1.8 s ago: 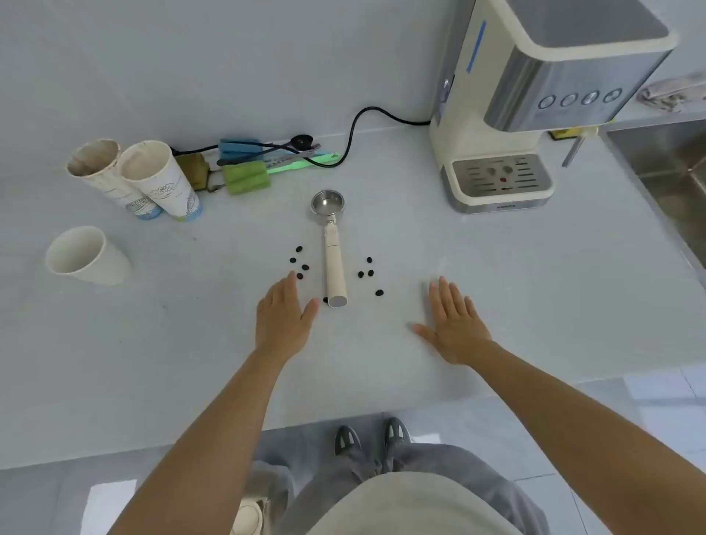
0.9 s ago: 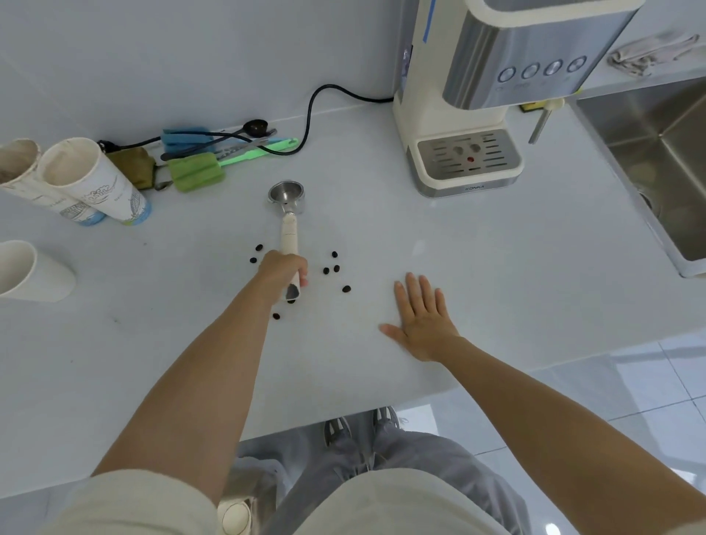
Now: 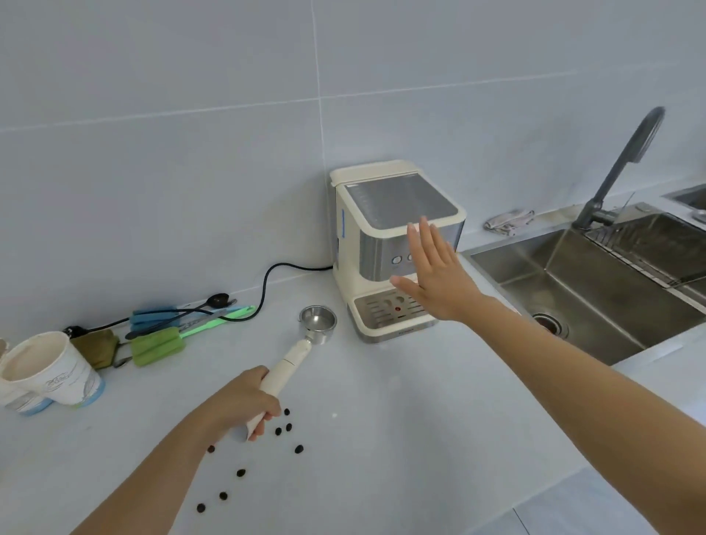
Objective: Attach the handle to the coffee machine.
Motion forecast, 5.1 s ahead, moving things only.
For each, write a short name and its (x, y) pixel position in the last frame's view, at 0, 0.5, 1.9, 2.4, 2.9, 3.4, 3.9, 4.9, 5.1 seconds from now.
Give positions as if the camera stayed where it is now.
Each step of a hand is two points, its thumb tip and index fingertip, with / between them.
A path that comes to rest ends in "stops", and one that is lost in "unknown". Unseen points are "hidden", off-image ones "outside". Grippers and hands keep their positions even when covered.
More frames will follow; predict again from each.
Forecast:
cream-handled portafilter: (287, 366) (345, 349) (369, 294) (369, 296) (364, 294) (360, 290) (369, 296) (387, 296) (395, 295)
left hand: (278, 411)/(278, 392) (331, 387)/(331, 371) (362, 323)/(364, 311) (364, 322)/(367, 310) (361, 316)/(365, 302) (358, 311)/(363, 300) (368, 316)/(373, 301) (390, 322)/(388, 309) (403, 320)/(398, 309)
right hand: (389, 277)/(411, 225) (419, 234)/(437, 208) stops

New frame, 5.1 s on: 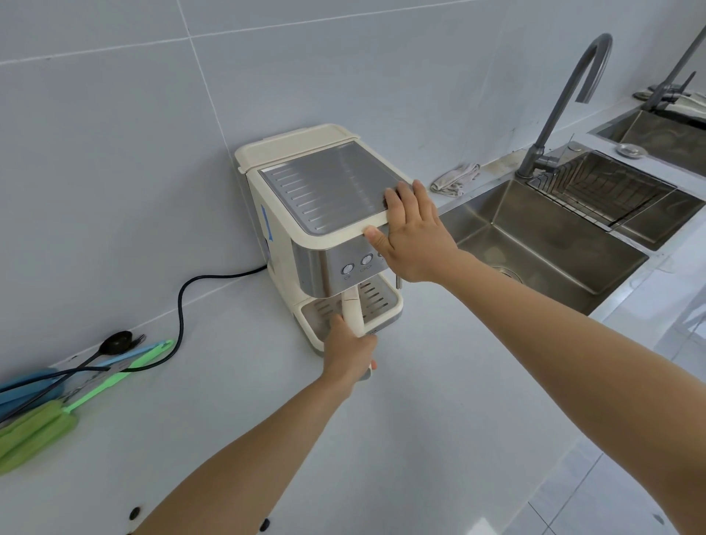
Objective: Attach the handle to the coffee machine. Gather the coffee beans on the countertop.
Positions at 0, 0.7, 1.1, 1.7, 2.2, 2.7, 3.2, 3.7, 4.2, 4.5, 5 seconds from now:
cream-handled portafilter: (352, 308) (366, 304) (367, 301) (369, 315) stops
bunch of dark coffee beans: (135, 514) (135, 514) (135, 514) (135, 514) (135, 514) (135, 514) (135, 514) outside outside outside outside
left hand: (366, 337)/(358, 324) (386, 328)/(364, 317) (387, 327)/(365, 315) (351, 366)/(327, 321) (76, 492)/(41, 403) outside outside outside outside/(101, 534) outside/(125, 493) outside/(168, 508)
right hand: (368, 227)/(390, 189) (364, 228)/(386, 191) (364, 228)/(384, 184) (326, 275)/(345, 208) (162, 399)/(165, 300) outside/(134, 464) outside/(270, 473) outside/(252, 469) (218, 520)/(227, 452) outside/(214, 458) outside/(190, 485)

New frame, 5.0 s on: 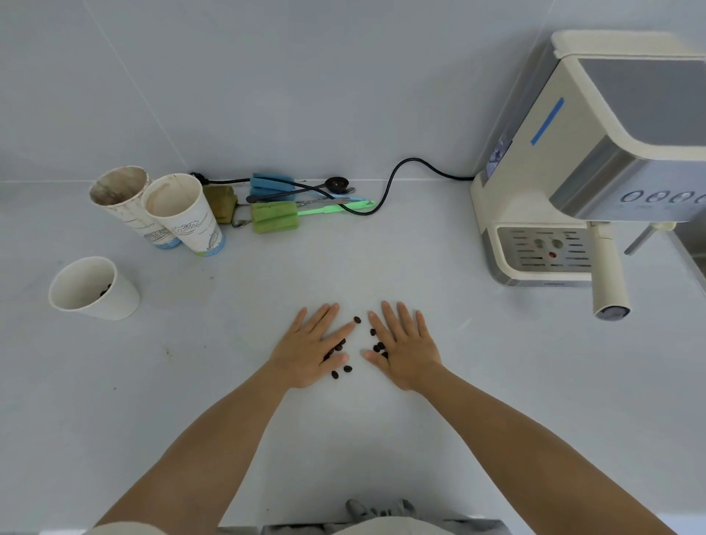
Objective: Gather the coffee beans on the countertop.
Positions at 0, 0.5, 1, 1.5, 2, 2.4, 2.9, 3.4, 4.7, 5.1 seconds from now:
bunch of dark coffee beans: (355, 349) (347, 371) (343, 371) (340, 375) (354, 384) (353, 382) (349, 382) hidden hidden hidden
left hand: (347, 353)/(352, 313) (348, 390)/(343, 335) (335, 392)/(308, 345) (337, 401)/(314, 359) (348, 396)/(328, 356) (351, 430)/(332, 384) (324, 401)/(310, 370) (281, 402)/(319, 406) (311, 400)/(350, 402) (344, 387)/(361, 386)
right hand: (367, 352)/(370, 308) (351, 379)/(354, 329) (358, 338)/(365, 300) (350, 368)/(337, 329) (372, 408)/(376, 344) (355, 413)/(376, 361) (347, 402)/(359, 342) (337, 375)/(345, 367) (324, 347)/(346, 367) (320, 384)/(349, 412)

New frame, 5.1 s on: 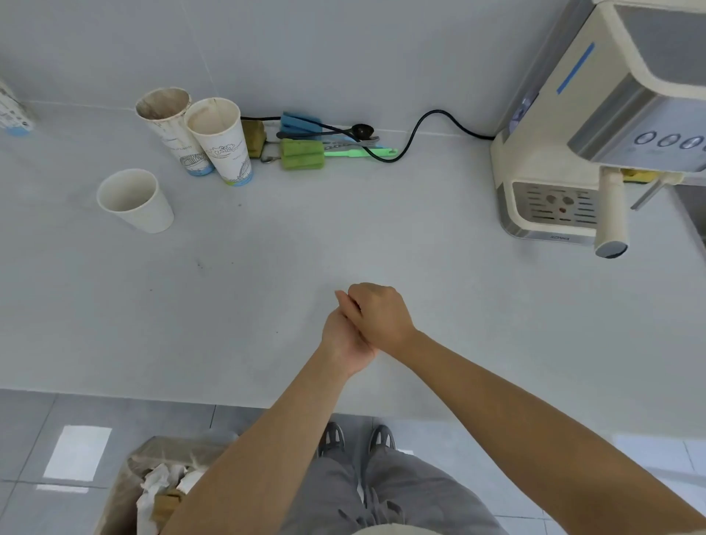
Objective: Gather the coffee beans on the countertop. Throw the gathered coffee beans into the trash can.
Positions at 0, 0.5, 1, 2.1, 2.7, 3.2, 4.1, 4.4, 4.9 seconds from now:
bunch of dark coffee beans: hidden (374, 319) (344, 336) (351, 349) (351, 354) (384, 334) (240, 338) (163, 387) (156, 515)
left hand: (360, 299)/(376, 295) (370, 318)/(383, 308) (339, 317)/(363, 319) (347, 330)/(372, 332) (344, 335)/(370, 338) (381, 312)/(401, 310) (223, 321)/(240, 304) (146, 377)/(152, 356) (140, 499)/(137, 486)
right hand: (341, 289)/(366, 310) (360, 304)/(365, 309) (388, 316)/(400, 294) (380, 286)/(395, 311) (385, 284)/(402, 311) (372, 273)/(395, 308) (257, 290)/(244, 286) (174, 342)/(156, 335) (142, 476)/(132, 508)

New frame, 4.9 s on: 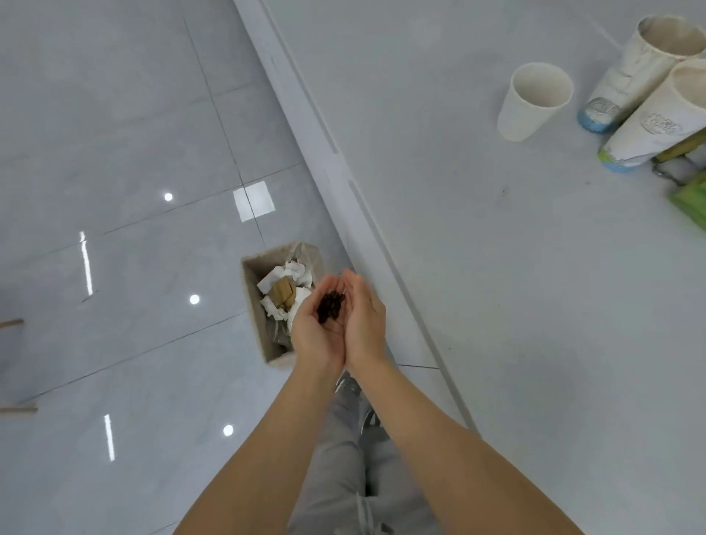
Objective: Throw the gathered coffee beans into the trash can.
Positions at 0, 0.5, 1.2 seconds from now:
bunch of dark coffee beans: (330, 306) (300, 336) (306, 329)
left hand: (332, 285)/(343, 278) (295, 325)/(305, 317) (295, 319)/(306, 320)
right hand: (347, 276)/(328, 285) (301, 323)/(288, 328) (307, 315)/(298, 323)

